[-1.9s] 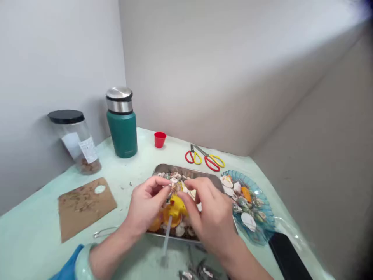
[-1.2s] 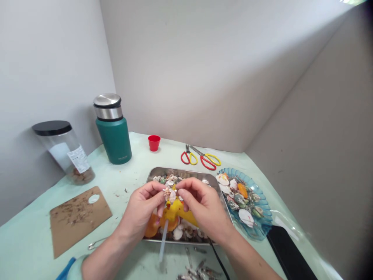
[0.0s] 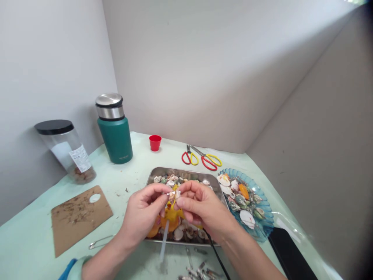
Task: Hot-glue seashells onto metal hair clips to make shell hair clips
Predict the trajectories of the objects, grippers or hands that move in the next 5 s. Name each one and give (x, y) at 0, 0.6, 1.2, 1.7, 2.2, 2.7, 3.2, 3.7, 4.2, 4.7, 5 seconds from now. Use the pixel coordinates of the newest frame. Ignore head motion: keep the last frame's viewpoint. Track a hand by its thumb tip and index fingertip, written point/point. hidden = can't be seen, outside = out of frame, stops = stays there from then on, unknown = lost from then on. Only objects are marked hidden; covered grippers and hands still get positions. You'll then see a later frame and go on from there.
left hand: (169, 195)/(172, 194) (173, 192)/(174, 186) (173, 195)/(174, 190) (173, 193)/(173, 188) (172, 192)/(173, 190) (172, 194)/(176, 194) (171, 192)/(174, 193) (171, 194)/(174, 193) (170, 191)/(173, 188) (177, 195)/(175, 187) (175, 195)/(176, 191)
right hand: (176, 202)/(179, 195) (179, 196)/(184, 191) (180, 199)/(180, 193) (182, 199)/(179, 193) (180, 199)/(178, 191) (179, 200)/(177, 191) (180, 198)/(177, 193) (179, 201)/(177, 195) (182, 197)/(184, 197) stops

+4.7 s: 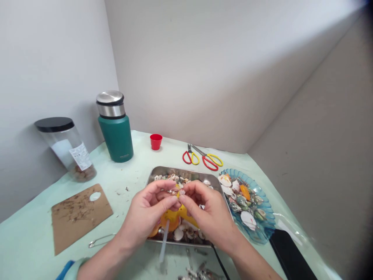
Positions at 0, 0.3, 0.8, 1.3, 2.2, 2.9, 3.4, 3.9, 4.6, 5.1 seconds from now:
yellow hot glue gun: (176, 214) (176, 214) (176, 214) (176, 214) (176, 214) (176, 214) (176, 214) (177, 209) (216, 172) (199, 190)
metal hair clip decorated with shells: (178, 193) (177, 193) (177, 191) (179, 192) (177, 198) (170, 193) (167, 184) (160, 181) (156, 179) (157, 179)
left hand: (177, 195)/(175, 187) (176, 196)/(176, 192) (176, 195)/(175, 188) (170, 192)/(176, 189) (170, 197)/(177, 197) (168, 191)/(170, 190) (163, 185)/(164, 184) (158, 180)/(159, 178) (156, 179)/(156, 177) (156, 179)/(155, 179)
right hand: (182, 197)/(181, 197) (182, 199)/(180, 197) (182, 198)/(181, 199) (186, 193)/(182, 197) (182, 199)/(182, 207) (185, 197)/(183, 200) (194, 188)/(193, 192) (180, 230)/(190, 212) (207, 181)/(200, 180) (187, 210)/(185, 208)

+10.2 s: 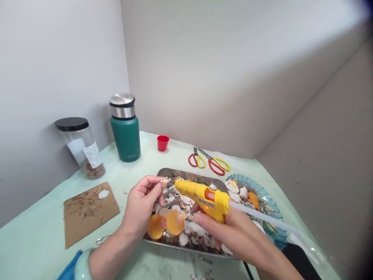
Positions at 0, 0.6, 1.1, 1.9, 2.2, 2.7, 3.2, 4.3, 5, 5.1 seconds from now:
yellow hot glue gun: (208, 198) (209, 198) (205, 199) (187, 215) (183, 220) stops
metal hair clip decorated with shells: (166, 182) (165, 182) (165, 182) (165, 181) (167, 183) (173, 189) (176, 192) (179, 200) (178, 197) (178, 197)
left hand: (164, 183)/(164, 182) (164, 183)/(163, 182) (165, 182)/(164, 182) (162, 181)/(162, 182) (165, 184)/(164, 185) (170, 188)/(169, 189) (173, 191)/(172, 193) (179, 198)/(177, 199) stops
right hand: (194, 216)/(192, 218) (196, 215)/(193, 216) (195, 216)/(192, 218) (199, 222)/(198, 214) (204, 210)/(199, 204) (199, 192)/(195, 204) (197, 194)/(196, 195) (190, 212)/(182, 209) (187, 211)/(185, 198) (187, 211)/(185, 198)

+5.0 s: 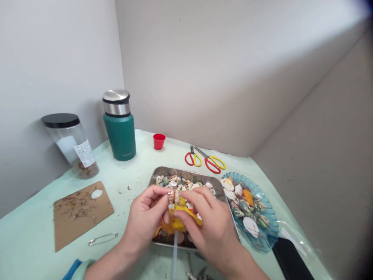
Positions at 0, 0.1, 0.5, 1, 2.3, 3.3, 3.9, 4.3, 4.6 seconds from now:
left hand: (174, 194)/(171, 196) (174, 194)/(171, 196) (175, 199)/(173, 199) (175, 200)/(175, 200) (174, 197)/(172, 197) (177, 198)/(175, 198) (178, 197)/(175, 203) stops
right hand: (183, 209)/(181, 197) (183, 210)/(181, 197) (183, 212)/(178, 202) (182, 212)/(178, 202) (191, 202)/(187, 197) (191, 198)/(186, 201) (186, 200)/(185, 206) (186, 199)/(188, 209) (188, 199)/(187, 209)

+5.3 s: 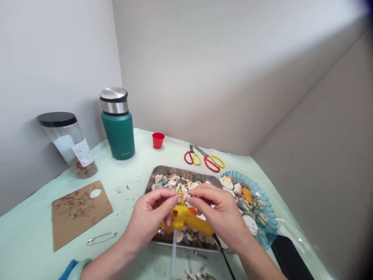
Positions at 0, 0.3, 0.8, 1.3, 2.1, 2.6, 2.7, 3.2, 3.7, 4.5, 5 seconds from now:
metal hair clip decorated with shells: (182, 196) (182, 197) (182, 197) (198, 188) (237, 188) hidden hidden hidden hidden hidden hidden
left hand: (178, 198)/(177, 199) (178, 197)/(178, 200) (177, 198)/(178, 201) (175, 194)/(176, 192) (179, 199)/(175, 193) (181, 201)/(177, 193) (180, 199)/(176, 193) (167, 187)/(172, 190) (152, 177)/(158, 185) (153, 178)/(159, 185) (155, 179)/(160, 186)
right hand: (191, 198)/(184, 198) (192, 199)/(185, 200) (191, 197)/(186, 200) (206, 188)/(201, 189) (241, 187)/(237, 187) (252, 187)/(246, 183) (252, 186)/(245, 184) (215, 204)/(211, 209) (195, 237)/(202, 225) (193, 185)/(191, 185) (179, 178)/(178, 179)

